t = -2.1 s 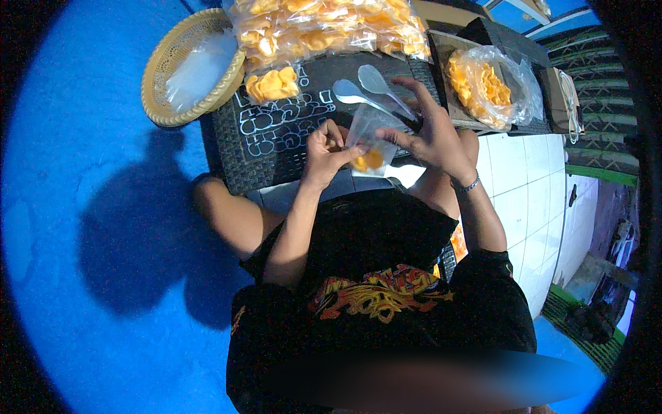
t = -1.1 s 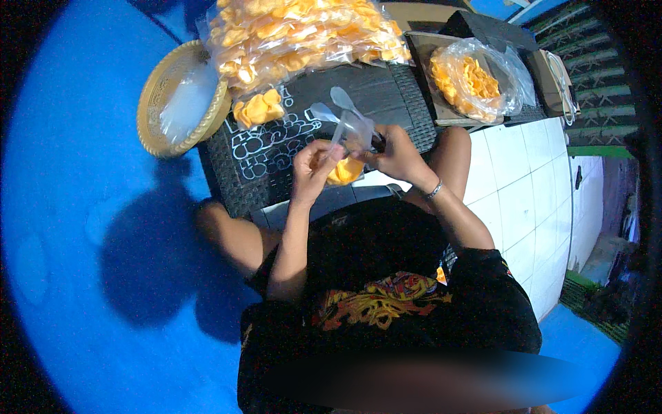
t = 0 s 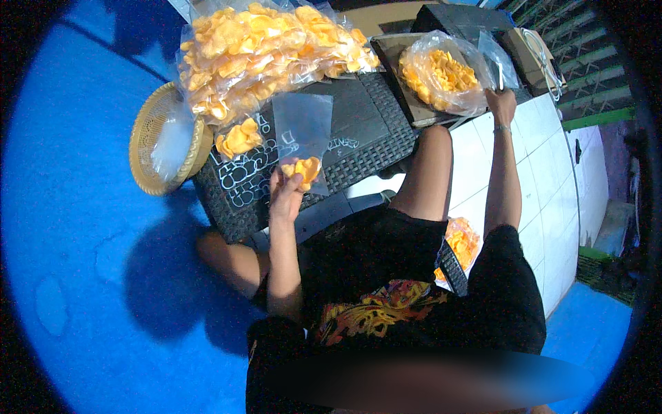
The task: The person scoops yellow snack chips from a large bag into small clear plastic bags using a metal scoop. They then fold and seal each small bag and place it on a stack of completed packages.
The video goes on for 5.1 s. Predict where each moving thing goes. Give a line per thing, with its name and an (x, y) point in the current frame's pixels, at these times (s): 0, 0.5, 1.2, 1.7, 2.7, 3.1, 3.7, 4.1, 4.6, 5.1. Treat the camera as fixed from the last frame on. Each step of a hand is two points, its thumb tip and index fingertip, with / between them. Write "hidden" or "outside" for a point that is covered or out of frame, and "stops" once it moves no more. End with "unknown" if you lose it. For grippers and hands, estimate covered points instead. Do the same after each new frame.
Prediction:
small clear plastic bag of chips: (302, 143) (305, 147) (310, 129) stops
metal tongs: (500, 79) (495, 79) (489, 64) (501, 61) (489, 52) (483, 18) (487, 25) (480, 26) (499, 53) (483, 50)
large open plastic bag of yellow chips: (445, 73) (445, 73) (445, 75) (454, 55) (450, 66) (442, 47) (441, 46) (441, 53) (448, 70) (441, 77)
left hand: (297, 176)/(293, 161) (296, 172)/(282, 157) (412, 59)/(386, 51) (408, 22)/(408, 23) (421, 26)/(420, 25) (417, 17)/(408, 13) (409, 12)/(395, 8) (410, 11)/(402, 10) (423, 42)/(409, 36) (416, 68)/(390, 54)
right hand: (488, 86)/(499, 91) (488, 93)/(497, 95) (475, 74)/(487, 79) (503, 68)/(498, 63) (472, 70)/(491, 61) (476, 30)/(478, 28) (479, 41)/(483, 40) (481, 44)/(486, 43) (490, 70)/(494, 64) (475, 70)/(487, 67)

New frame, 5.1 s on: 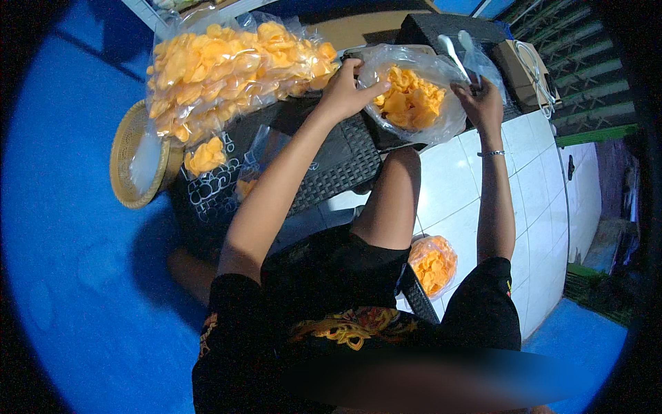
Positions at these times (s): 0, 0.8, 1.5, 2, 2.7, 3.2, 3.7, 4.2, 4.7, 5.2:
small clear plastic bag of chips: (260, 161) (265, 169) (246, 195) (240, 186) (255, 187) (251, 190) (258, 189) (267, 189) stops
metal tongs: (463, 64) (322, 126) (266, 218) (252, 192) (301, 149) (426, 116) (420, 109) (317, 181) (348, 137) (422, 110)
left hand: (384, 85)/(360, 69) (274, 191)/(246, 168) (278, 194)/(250, 174) (275, 195)/(246, 178) (284, 208)/(258, 182) (284, 207)/(262, 185) stops
right hand: (453, 86)/(468, 83) (322, 145)/(329, 137) (289, 192)/(272, 173) (274, 205)/(261, 185) (296, 191)/(310, 165) (423, 124)/(436, 130) (424, 125)/(433, 124) (334, 194)/(338, 178) (348, 156)/(349, 148) (415, 117)/(431, 115)

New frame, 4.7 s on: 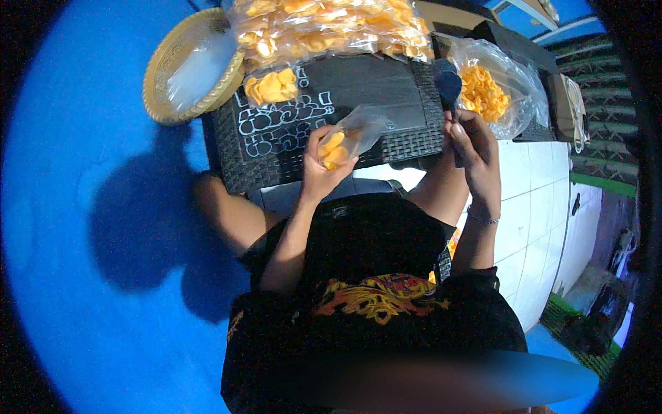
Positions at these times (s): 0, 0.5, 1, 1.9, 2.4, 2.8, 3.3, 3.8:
small clear plastic bag of chips: (352, 136) (348, 137) (346, 136) (348, 134) (348, 133) (355, 135) (360, 136) (320, 135)
metal tongs: (453, 109) (490, 108) (495, 107) (496, 107) (500, 101) (457, 109) (439, 107) (490, 94)
left hand: (356, 160)/(335, 129) (355, 159)/(334, 131) (353, 159)/(333, 132) (355, 160)/(335, 130) (355, 160)/(334, 130) (357, 164)/(338, 129) (356, 167)/(338, 130) (340, 169)/(333, 131)
right hand: (453, 125)/(447, 118) (484, 112)/(494, 115) (490, 108)/(497, 114) (492, 110)/(500, 111) (500, 110)/(502, 109) (461, 118)/(461, 108) (441, 124)/(443, 103) (487, 98)/(494, 99)

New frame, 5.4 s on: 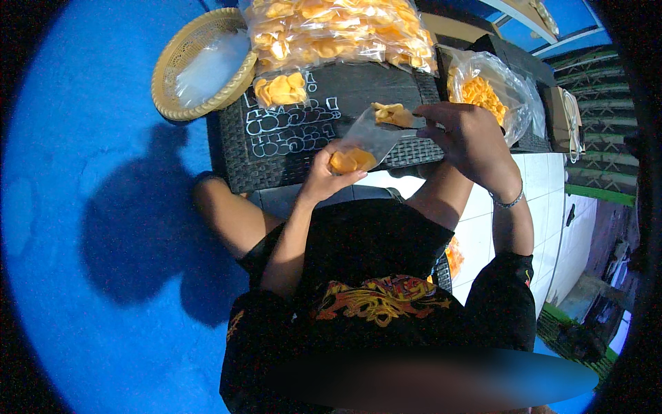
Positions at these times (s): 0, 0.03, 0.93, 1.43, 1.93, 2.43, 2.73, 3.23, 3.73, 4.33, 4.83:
small clear plastic bag of chips: (365, 141) (365, 141) (339, 129) (340, 132) (347, 130) (362, 137) (366, 146) (371, 145) (352, 131) (341, 133) (349, 128)
metal tongs: (417, 121) (417, 122) (507, 103) (492, 103) (493, 107) (492, 109) (452, 118) (439, 127) (508, 103) (481, 139) (494, 132)
left hand: (363, 175)/(356, 145) (364, 176)/(357, 145) (346, 154)/(344, 137) (344, 154)/(344, 140) (359, 166)/(354, 145) (364, 172)/(356, 151) (367, 179)/(359, 153) (368, 179)/(361, 153) (359, 166)/(353, 148) (359, 174)/(351, 148) (360, 172)/(349, 143)
right hand: (433, 134)/(426, 115) (432, 135)/(424, 117) (502, 105)/(512, 107) (490, 107)/(494, 103) (499, 113)/(500, 112) (496, 116)/(494, 109) (465, 130)/(458, 117) (451, 136)/(444, 121) (506, 110)/(510, 100) (481, 144)/(486, 140) (491, 135)/(494, 133)

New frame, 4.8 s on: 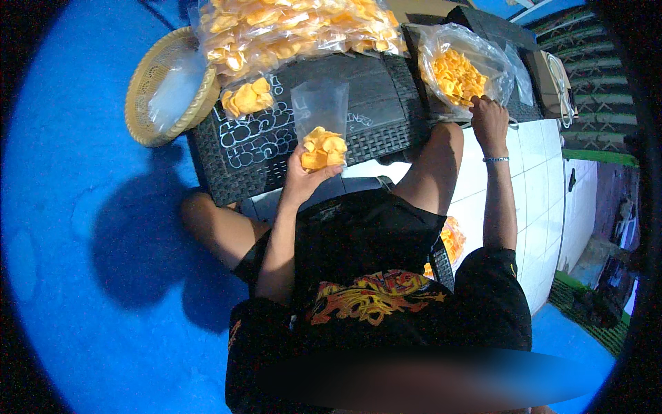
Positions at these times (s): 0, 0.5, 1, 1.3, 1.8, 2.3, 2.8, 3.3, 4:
small clear plastic bag of chips: (321, 125) (327, 129) (339, 133) (344, 139) (341, 135) (313, 131) (319, 132) (312, 135) (320, 132)
metal tongs: (477, 106) (486, 105) (454, 98) (425, 91) (413, 101) (531, 68) (466, 82) (475, 96) (481, 93)
left hand: (338, 167)/(324, 139) (340, 166)/(326, 138) (343, 171)/(332, 144) (344, 181)/(336, 147) (344, 181)/(336, 145) (339, 174)/(328, 144) (334, 171)/(330, 145) (337, 172)/(325, 141) (335, 164)/(324, 135)
right hand: (475, 110)/(477, 107) (488, 108)/(485, 104) (479, 118)/(467, 98) (454, 114)/(427, 87) (434, 125)/(406, 105) (523, 71)/(527, 65) (464, 86)/(475, 83) (468, 100)/(471, 101) (484, 97)/(486, 100)

